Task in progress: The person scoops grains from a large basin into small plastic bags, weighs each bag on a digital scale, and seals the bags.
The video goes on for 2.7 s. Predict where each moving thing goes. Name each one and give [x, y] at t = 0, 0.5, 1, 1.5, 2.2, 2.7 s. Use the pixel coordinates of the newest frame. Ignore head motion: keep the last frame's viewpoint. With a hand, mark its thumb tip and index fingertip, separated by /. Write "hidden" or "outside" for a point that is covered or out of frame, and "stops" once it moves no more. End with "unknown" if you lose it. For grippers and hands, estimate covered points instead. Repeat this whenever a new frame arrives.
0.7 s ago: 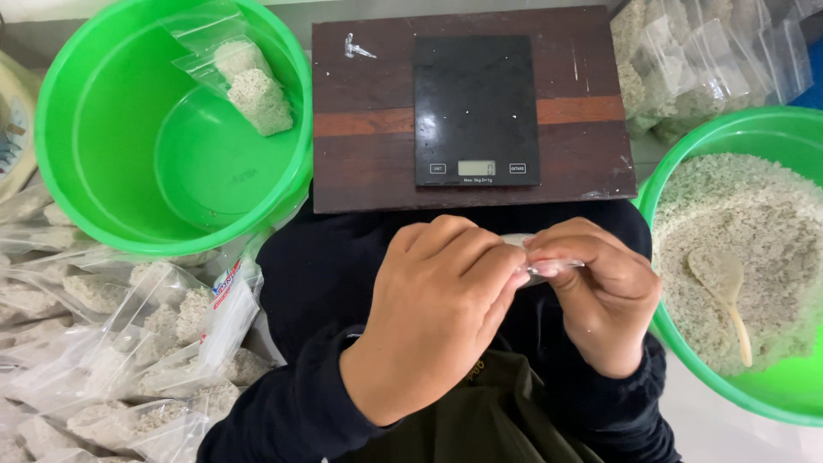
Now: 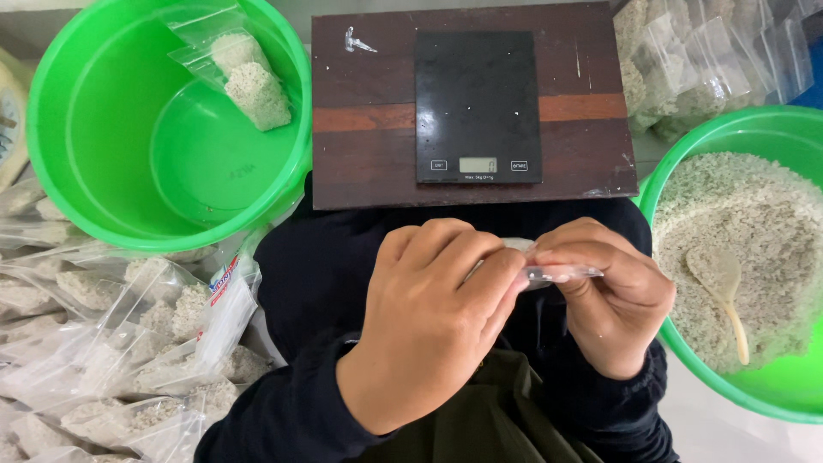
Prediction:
left hand: [520, 258]/[505, 273] [510, 260]/[509, 278] [517, 259]/[508, 272] [486, 258]/[499, 281] [477, 262]/[470, 281] [439, 266]/[451, 279]
right hand: [550, 264]/[538, 262] [542, 275]/[533, 268] [536, 259]/[534, 265] [555, 261]/[553, 263] [569, 257]/[563, 260] [582, 253]/[581, 256]

